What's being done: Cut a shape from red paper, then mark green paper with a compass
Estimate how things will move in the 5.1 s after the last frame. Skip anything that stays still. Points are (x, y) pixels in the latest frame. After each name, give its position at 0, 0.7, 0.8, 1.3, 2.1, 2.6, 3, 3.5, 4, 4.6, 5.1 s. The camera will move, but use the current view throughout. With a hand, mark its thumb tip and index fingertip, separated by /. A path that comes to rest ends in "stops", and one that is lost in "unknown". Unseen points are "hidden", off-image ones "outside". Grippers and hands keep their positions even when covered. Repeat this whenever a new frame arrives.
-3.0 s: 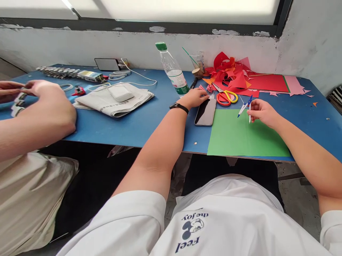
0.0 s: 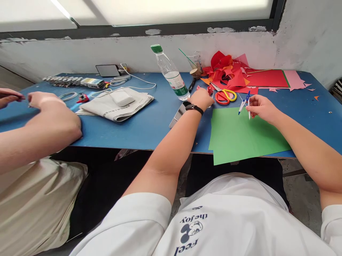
blue and white drawing compass: (246, 102) (247, 102) (247, 102) (246, 103) (247, 103) (246, 103) (246, 103) (253, 96) (271, 91) (266, 94) (265, 98)
clear plastic stencil ruler: (211, 93) (210, 94) (210, 94) (210, 95) (209, 96) (206, 96) (207, 100) (218, 81) (241, 109) (235, 117) (232, 122)
left hand: (214, 103)/(205, 94) (214, 105)/(208, 98) (212, 106)/(208, 98) (214, 108)/(209, 99) (208, 102)/(207, 102) (204, 102)/(203, 103) (211, 103)/(208, 104) (218, 93)/(216, 93) (248, 108)/(237, 105) (245, 114)/(245, 100) (245, 111)/(246, 110)
right hand: (241, 110)/(248, 104) (241, 110)/(248, 104) (241, 110)/(248, 104) (241, 110)/(247, 104) (241, 110)/(248, 104) (242, 109)/(248, 105) (241, 109)/(248, 105) (243, 103)/(254, 99) (280, 72)/(268, 93) (261, 89)/(253, 81) (247, 104)/(253, 87)

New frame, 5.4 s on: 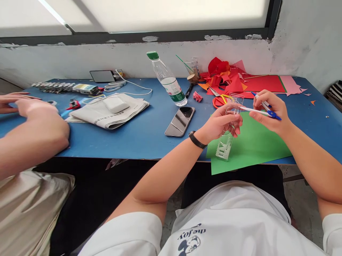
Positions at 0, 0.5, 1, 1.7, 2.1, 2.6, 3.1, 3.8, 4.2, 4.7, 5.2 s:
blue and white drawing compass: (265, 110) (262, 120) (259, 125) stops
left hand: (242, 117)/(242, 110) (248, 122)/(236, 117) (245, 126)/(229, 117) (244, 127)/(225, 118) stops
right hand: (247, 114)/(255, 110) (245, 123)/(261, 121) (244, 123)/(259, 125) (245, 124)/(259, 126) (244, 125)/(259, 126) (243, 124)/(260, 127) (244, 124)/(260, 128) (243, 125)/(257, 128) stops

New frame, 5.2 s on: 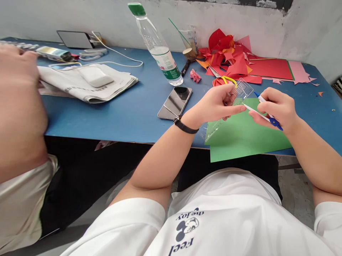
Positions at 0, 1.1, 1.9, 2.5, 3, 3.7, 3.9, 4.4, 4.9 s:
left hand: (251, 115)/(228, 103) (250, 115)/(230, 103) (253, 107)/(241, 106) (249, 114)/(242, 110) (247, 114)/(240, 110) (247, 115)/(241, 112) (247, 113)/(240, 111) (247, 116)/(240, 113) (247, 116)/(239, 112)

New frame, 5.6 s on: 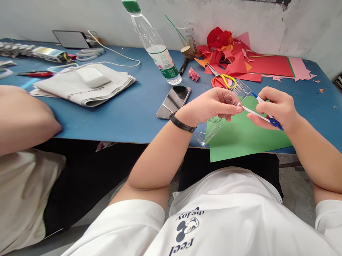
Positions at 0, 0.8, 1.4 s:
blue and white drawing compass: (266, 114) (265, 115) (269, 85)
clear plastic stencil ruler: (223, 113) (222, 113) (213, 105)
left hand: (247, 116)/(238, 111) (246, 116)/(239, 111) (222, 98)/(222, 89)
right hand: (249, 113)/(264, 118) (249, 112)/(264, 117) (258, 92)/(265, 85)

